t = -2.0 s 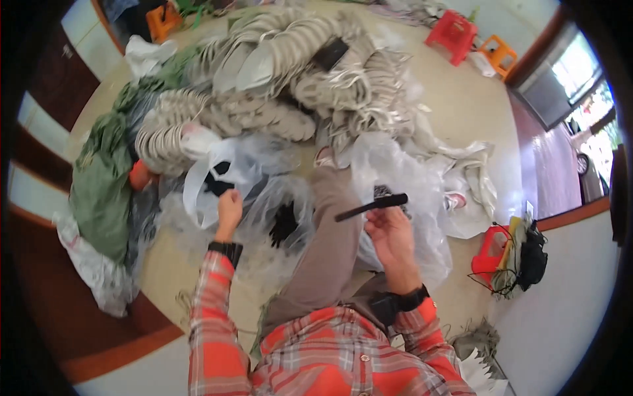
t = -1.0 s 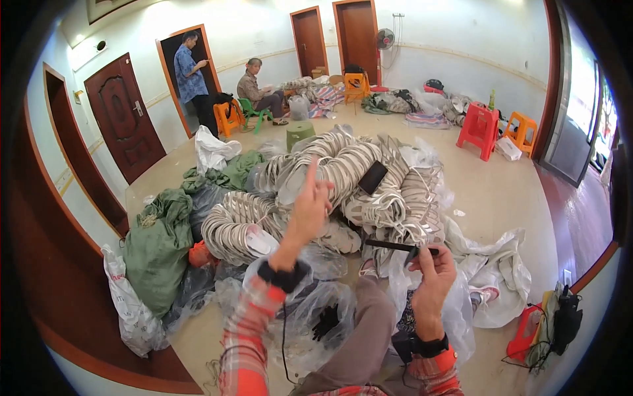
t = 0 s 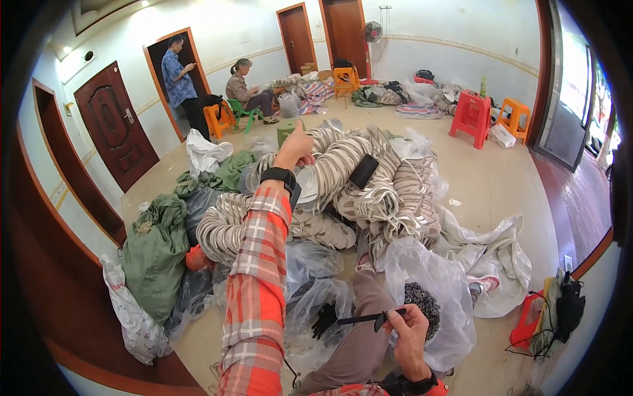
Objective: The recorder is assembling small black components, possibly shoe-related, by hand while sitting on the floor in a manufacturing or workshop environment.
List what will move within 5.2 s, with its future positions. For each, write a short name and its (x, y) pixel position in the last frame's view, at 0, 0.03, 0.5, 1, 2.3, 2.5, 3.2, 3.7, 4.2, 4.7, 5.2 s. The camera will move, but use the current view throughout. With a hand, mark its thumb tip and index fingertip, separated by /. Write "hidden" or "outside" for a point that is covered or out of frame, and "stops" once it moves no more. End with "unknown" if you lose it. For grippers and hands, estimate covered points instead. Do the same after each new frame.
black strap with metal buckle: (376, 318) (376, 318) (378, 322) (432, 322) (382, 365) (383, 363) (382, 365) (384, 364) (387, 364) stops
left hand: (304, 142)/(295, 122) (304, 143)/(296, 123) (304, 151)/(297, 129) (337, 209)/(337, 210) (385, 355)/(383, 361) (385, 353)/(385, 359) (386, 354)/(386, 359) (386, 353)/(385, 359) (381, 358)/(379, 362) (384, 356)/(382, 361) (384, 354)/(383, 357)
right hand: (391, 314)/(393, 312) (391, 314)/(393, 312) (394, 314)/(394, 312) (446, 313)/(445, 311) (392, 357)/(392, 354) (393, 356)/(393, 353) (390, 357)/(394, 352) (391, 356)/(394, 352) (395, 356)/(398, 354) (390, 355)/(394, 350) (388, 360)/(391, 355)

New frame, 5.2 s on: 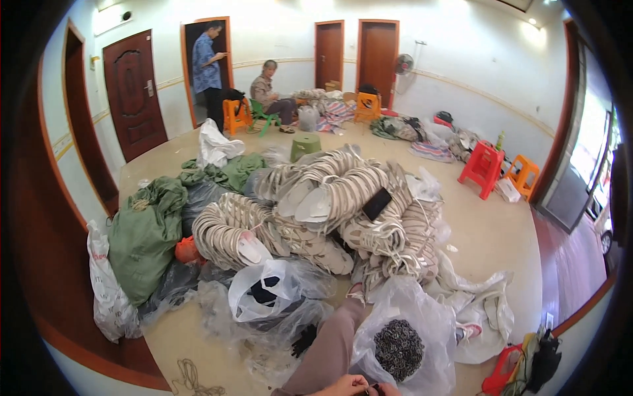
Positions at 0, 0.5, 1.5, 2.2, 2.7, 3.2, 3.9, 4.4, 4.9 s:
left hand: (368, 382)/(366, 386) (364, 387)/(361, 389) (371, 389)/(373, 388) (374, 384)/(377, 387) (374, 382)/(374, 389) (375, 383)/(376, 390) (381, 378)/(384, 380) (379, 383)/(382, 386) (382, 390)/(384, 390)
right hand: (373, 389)/(376, 385) (377, 387)/(379, 385) (376, 386)/(379, 381) (371, 382)/(377, 377) (374, 382)/(375, 380) (376, 381)/(377, 379) (395, 368)/(389, 377) (382, 379)/(386, 379) (396, 378)/(390, 384)

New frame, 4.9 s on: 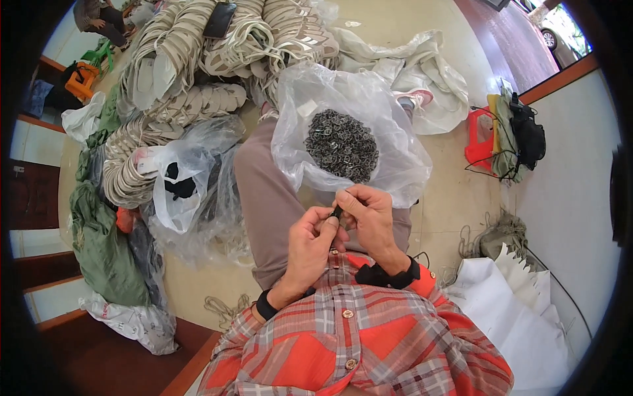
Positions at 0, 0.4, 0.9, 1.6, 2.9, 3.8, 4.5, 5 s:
black strap with metal buckle: (335, 215) (331, 222) (321, 214) hidden (335, 207) (354, 198) (336, 190) (351, 207)
left hand: (334, 218)/(338, 217) (331, 219)/(335, 215) (324, 206)/(330, 204) (374, 223)/(366, 170) (326, 196)/(344, 201) (296, 204)/(312, 211) (187, 191)/(186, 191) (157, 183)/(164, 182)
right hand: (339, 195)/(338, 206) (339, 189)/(338, 203) (321, 190)/(330, 193) (330, 215)/(331, 210) (334, 190)/(342, 189) (362, 183)/(356, 182) (334, 177)/(336, 184) (349, 186)/(350, 191)

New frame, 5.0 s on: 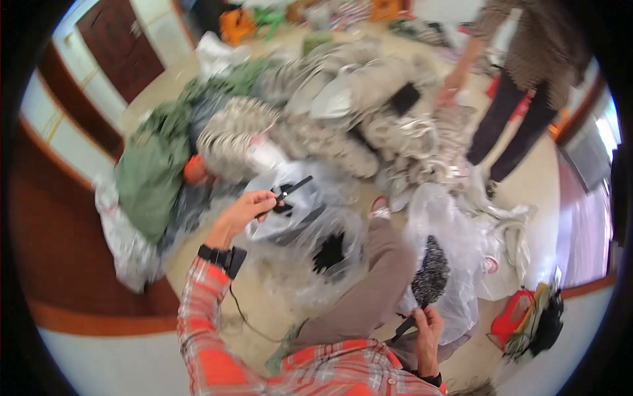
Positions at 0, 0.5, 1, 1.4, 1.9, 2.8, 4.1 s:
black strap with metal buckle: (407, 325) (427, 332) (422, 330) (403, 327) (405, 329) hidden (406, 333)
black strap: (286, 195) (448, 108) (459, 112) (459, 112) (459, 112) (397, 107) (276, 229)
left hand: (272, 201)/(276, 205) (433, 111)/(431, 120) (408, 134)/(412, 154) (376, 297)/(358, 299) (364, 277)/(350, 284) (397, 103)/(404, 102) (273, 219)/(277, 221)
right hand: (416, 310)/(412, 313) (436, 325)/(432, 324) (433, 320)/(429, 319) (414, 316)/(410, 318) (414, 320)/(409, 322) (426, 313)/(419, 315) (416, 322)/(411, 326)

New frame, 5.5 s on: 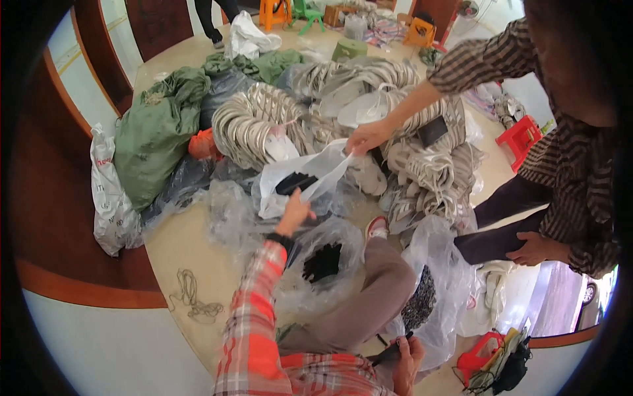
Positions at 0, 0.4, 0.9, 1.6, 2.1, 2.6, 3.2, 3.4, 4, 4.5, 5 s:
black strap with metal buckle: (393, 348) (394, 355) (402, 361) (396, 365) (394, 356) (397, 370) (398, 365) (390, 367) (388, 358) (395, 363) (393, 360)
left hand: (308, 200)/(300, 189) (356, 274)/(354, 273) (379, 263)/(379, 259) (367, 233)/(368, 233) (361, 191)/(358, 191) (361, 349)/(356, 349) (328, 308)/(327, 310) (338, 287)/(336, 281) (350, 306)/(352, 290) (362, 343)/(370, 307) (362, 341)/(371, 307)
right hand: (405, 339)/(400, 344) (408, 348)/(400, 348) (414, 352)/(407, 354) (411, 357)/(403, 360) (412, 347)/(404, 350) (413, 361)/(405, 363) (411, 354)/(406, 356) (403, 357)/(398, 360) (405, 352)/(399, 354) stops

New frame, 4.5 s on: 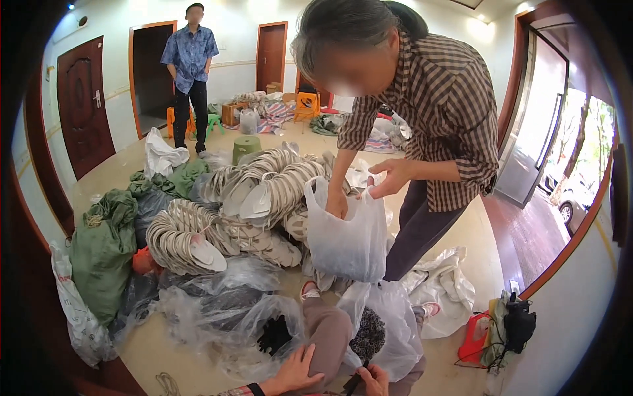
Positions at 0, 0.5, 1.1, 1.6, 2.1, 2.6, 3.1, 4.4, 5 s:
white plastic bag of black straps: (345, 236) (345, 236) (345, 236) (345, 236) (345, 236) (345, 236) (345, 236) (304, 269) (235, 259)
left hand: (322, 376)/(311, 345) (321, 375)/(311, 345) (296, 317)/(292, 305) (256, 147)/(252, 129) (253, 162)/(247, 143) (273, 190)/(278, 178) (257, 323)/(263, 324) (294, 235)/(291, 223) (216, 215)/(219, 220)

